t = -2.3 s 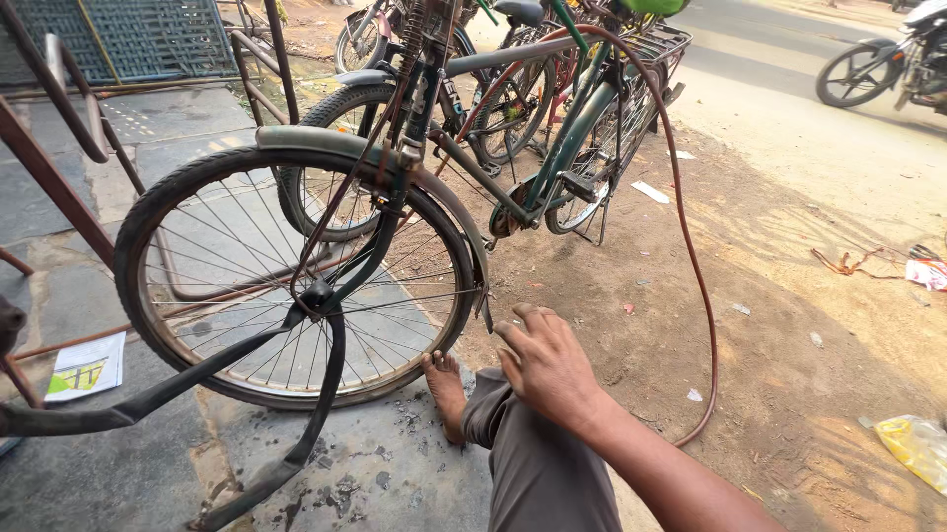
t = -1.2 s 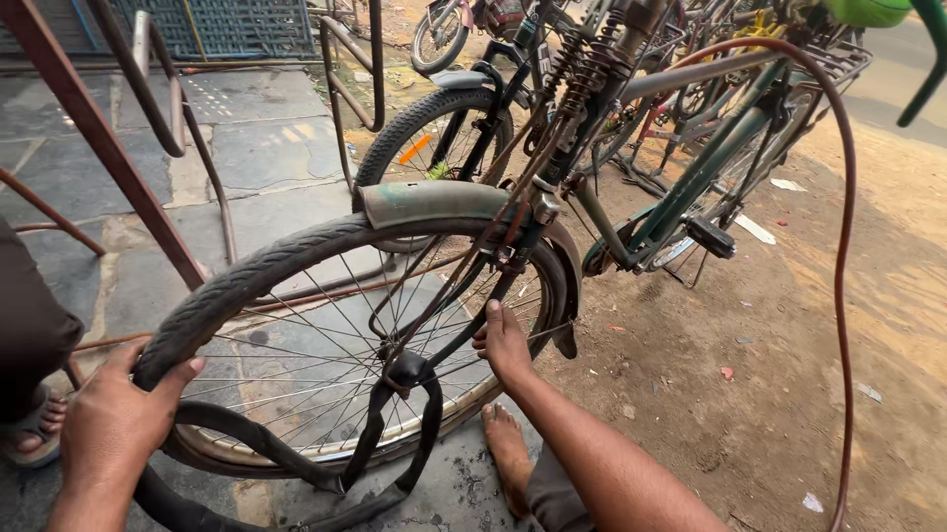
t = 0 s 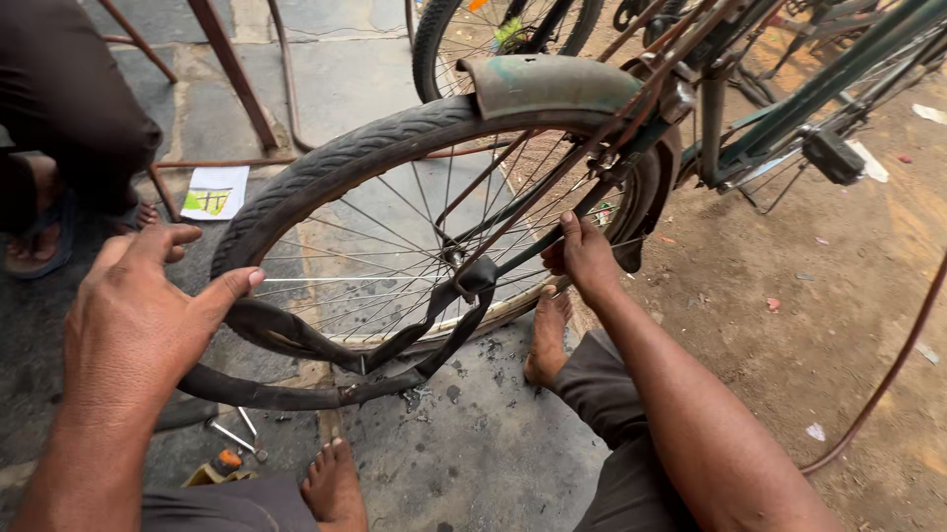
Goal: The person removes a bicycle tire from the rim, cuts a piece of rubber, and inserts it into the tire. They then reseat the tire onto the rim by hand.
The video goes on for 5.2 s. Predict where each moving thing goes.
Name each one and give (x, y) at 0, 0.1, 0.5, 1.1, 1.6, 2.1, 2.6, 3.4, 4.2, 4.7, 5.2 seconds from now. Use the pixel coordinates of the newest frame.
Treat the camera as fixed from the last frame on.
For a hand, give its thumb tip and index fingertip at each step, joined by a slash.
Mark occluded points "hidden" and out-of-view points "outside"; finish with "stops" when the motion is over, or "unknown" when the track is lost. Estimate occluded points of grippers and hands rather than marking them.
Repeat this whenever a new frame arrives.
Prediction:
bicycle front wheel with black tire: (436, 236) (423, 229) (454, 229) (454, 229) (454, 229) (454, 229) (454, 229) (454, 229) (474, 230) (479, 222) (462, 220)
black rubber inner tube: (348, 369) (348, 369) (282, 432) (341, 256) (317, 301) (430, 269) (410, 250) (468, 284) (499, 225) (458, 277) (463, 286)
left hand: (252, 291)/(178, 246) (221, 370)/(142, 324) (70, 475)/(34, 465) (196, 402)/(199, 411) outside (161, 324)/(120, 312) (244, 302)/(193, 294) (265, 343)/(240, 328) (350, 213)/(307, 160) (275, 329)/(236, 304) (292, 347)/(264, 334)
right hand: (561, 218)/(560, 239) (543, 247)/(550, 252) (511, 274)/(506, 258) (645, 228)/(656, 222) (637, 215)/(660, 210) (711, 204)/(698, 220) (606, 238)/(647, 208) (701, 253)/(709, 265) (570, 229)/(546, 239) (587, 223)/(561, 233) (591, 224)/(564, 231)

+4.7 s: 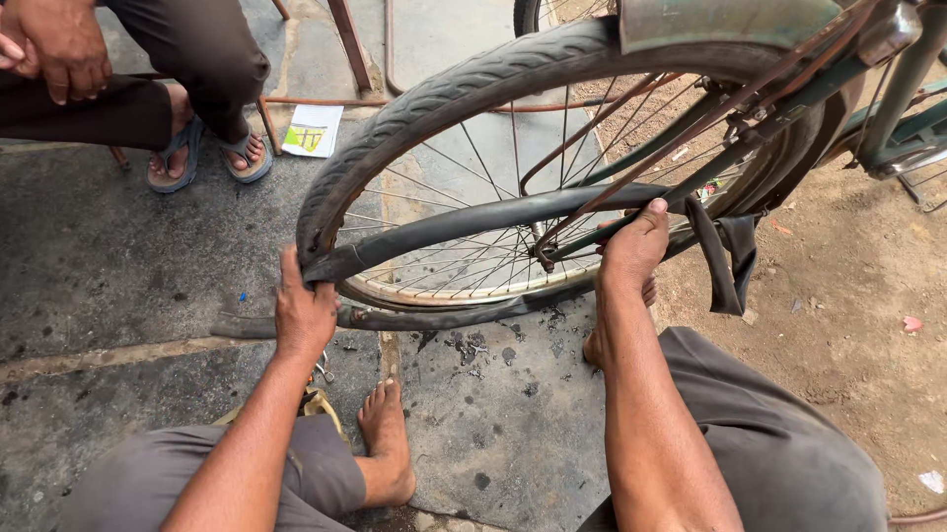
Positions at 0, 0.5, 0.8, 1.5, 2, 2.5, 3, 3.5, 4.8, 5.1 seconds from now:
bicycle front wheel with black tire: (540, 177) (523, 177) (538, 182) (528, 180) (513, 180) (519, 172) (516, 159) (519, 166) (516, 162) (525, 159)
black rubber inner tube: (511, 236) (516, 252) (503, 215) (504, 228) (499, 224) (501, 220) (503, 219) (498, 221) (513, 210) (524, 213)
left hand: (329, 263)/(297, 233) (345, 287)/(322, 270) (323, 258)/(279, 229) (334, 269)/(316, 255) (333, 263)/(313, 248) (327, 252)/(304, 237) (325, 241)/(327, 235) (323, 249)/(292, 230) (372, 254)/(335, 253) (372, 256)/(365, 285)
right hand: (663, 200)/(631, 209) (667, 200)/(635, 206) (663, 203)/(629, 213) (654, 197)/(620, 209) (648, 194)/(615, 206) (489, 297)/(495, 296) (477, 322)/(471, 300) (561, 302)/(584, 314) (532, 290)/(541, 299) (424, 326)/(421, 292)

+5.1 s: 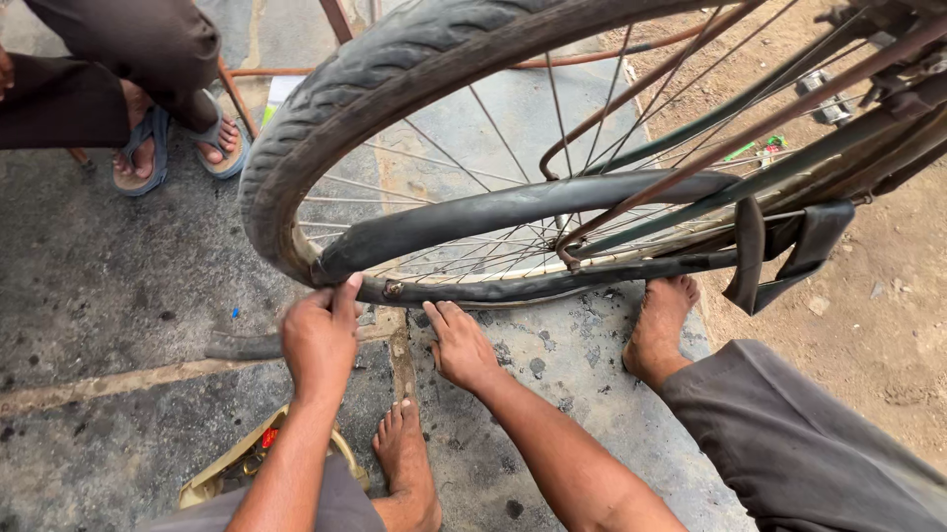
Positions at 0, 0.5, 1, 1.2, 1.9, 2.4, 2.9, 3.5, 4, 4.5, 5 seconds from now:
bicycle front wheel with black tire: (547, 148) (534, 170) (532, 174) (535, 170) (544, 173) (566, 162) (560, 180) (559, 173) (557, 168) stops
black rubber inner tube: (547, 214) (537, 220) (541, 232) (543, 229) (539, 224) (564, 219) (553, 224) (568, 222) (563, 219) (556, 223) (556, 223)
left hand: (363, 281)/(358, 314) (348, 330)/(365, 306) (332, 332)/(362, 310) (351, 331)/(360, 315) (324, 348)/(341, 319) (327, 361)/(329, 321) (320, 372)/(333, 322) (378, 364)/(334, 344) (350, 313)/(315, 307) (341, 305)/(320, 311) (351, 315)/(335, 303)
right hand: (436, 342)/(431, 304) (433, 330)/(443, 290) (439, 328)/(438, 327) (443, 337)/(428, 315) (410, 348)/(398, 316) (362, 317)/(365, 294) (366, 308)/(369, 289) (368, 314)/(365, 296) (370, 312)/(367, 299) stops

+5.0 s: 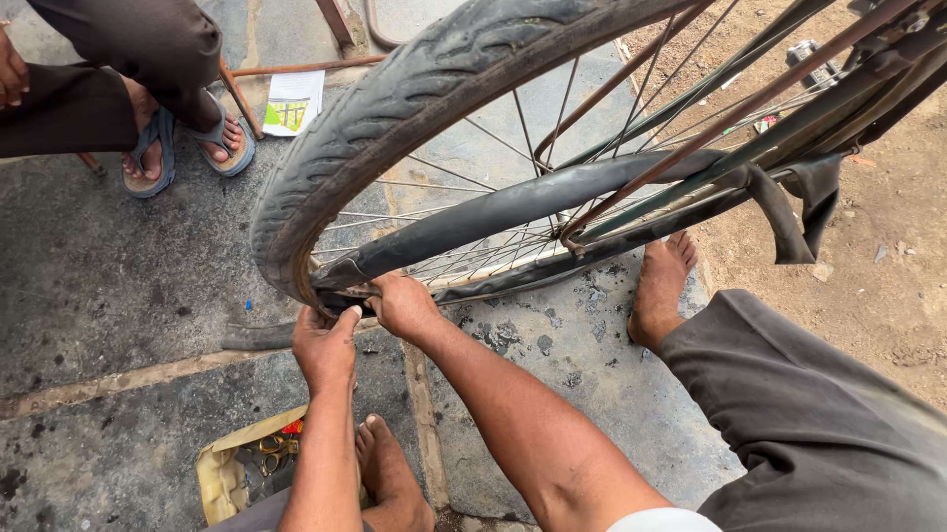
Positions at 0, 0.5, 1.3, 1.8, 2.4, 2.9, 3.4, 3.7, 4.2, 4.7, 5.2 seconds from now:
bicycle front wheel with black tire: (540, 148) (554, 165) (574, 187) (572, 165) (557, 163) (567, 160) (564, 159) (557, 145) (544, 157) (554, 166) (574, 164)
black rubber inner tube: (547, 204) (553, 197) (547, 218) (550, 187) (537, 177) (540, 188) (540, 193) (572, 153) (685, 198) (808, 161) (767, 142)
left hand: (353, 305)/(337, 293) (301, 303)/(256, 292) (357, 380)/(351, 370) (337, 353)/(363, 324) (356, 330)/(361, 316) (366, 348)/(377, 316) (368, 299)/(349, 276) (329, 280)/(308, 256) (329, 227)/(268, 168) (328, 216)/(263, 156) (362, 232)/(285, 164)
right hand: (370, 301)/(374, 289) (328, 280)/(326, 268) (475, 360)/(456, 329) (442, 345)/(449, 292) (445, 342)/(432, 311) (387, 346)/(388, 328) (523, 312)/(518, 273) (497, 322)/(478, 284) (647, 282)/(663, 280) outside outside

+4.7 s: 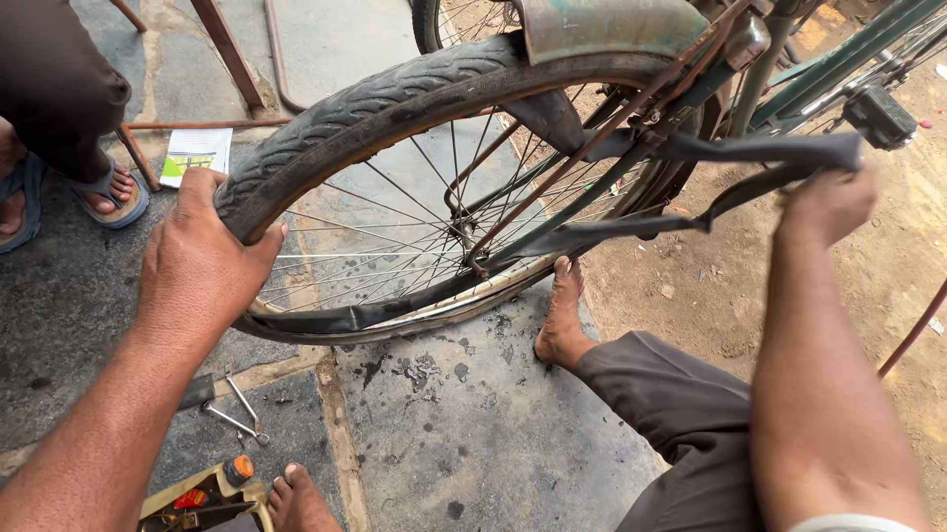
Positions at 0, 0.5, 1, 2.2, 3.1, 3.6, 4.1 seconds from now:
black rubber inner tube: (636, 192) (614, 183) (509, 290) (509, 290) (509, 290) (509, 290) (520, 272)
left hand: (280, 232)/(220, 180) (314, 244)/(246, 186) (254, 386)/(256, 380) (196, 478)/(189, 489) (268, 420)/(262, 426) (297, 374)/(295, 375) (258, 356)/(283, 325)
right hand: (840, 158)/(825, 157) (768, 179)/(765, 191) (592, 329)/(599, 307) (534, 456)/(513, 417) (533, 459)/(515, 428) (410, 443)/(398, 423) (387, 348)/(388, 327)

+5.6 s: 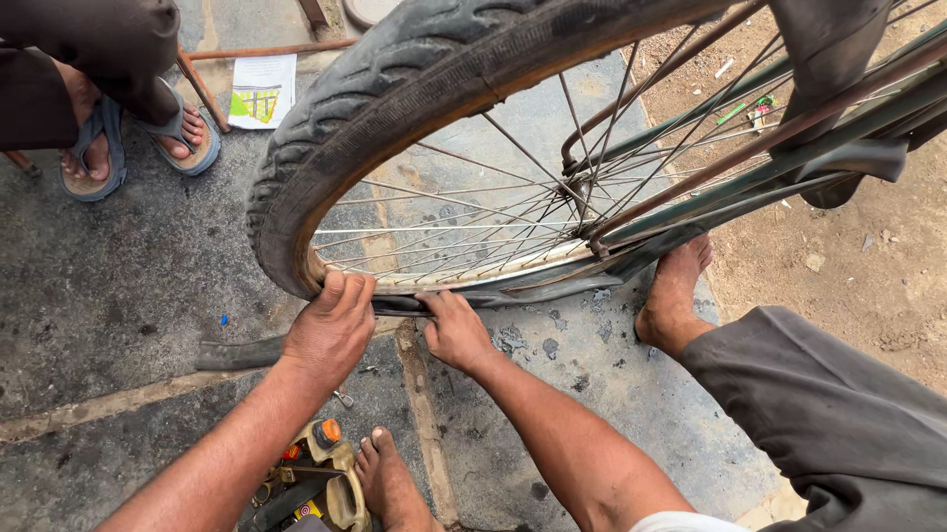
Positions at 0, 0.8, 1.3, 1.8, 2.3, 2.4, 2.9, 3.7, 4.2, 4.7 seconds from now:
bicycle front wheel with black tire: (570, 155) (568, 147) (566, 145) (561, 137) (585, 155) (577, 157) (556, 152) (561, 148) (544, 136) (555, 158)
black rubber inner tube: (629, 263) (635, 263) (631, 266) (731, 244) (731, 244) (731, 244) (676, 249) (675, 242) (751, 157) (834, 132)
left hand: (348, 321)/(340, 296) (311, 301)/(239, 240) (235, 204)/(280, 201) (257, 203)/(285, 213) (257, 182)/(305, 204) (263, 189)/(303, 207) (275, 241)/(295, 222) (294, 271)/(277, 230) (351, 253)/(315, 243) (340, 264)/(316, 263)
right hand: (434, 330)/(420, 299) (380, 312)/(375, 280) (347, 301)/(356, 276) (310, 276)/(282, 214) (218, 112)/(349, 125) (213, 115)/(344, 124) (368, 357)/(356, 313) (383, 324)/(369, 283) (664, 236)/(685, 224) (720, 70)/(909, 3)

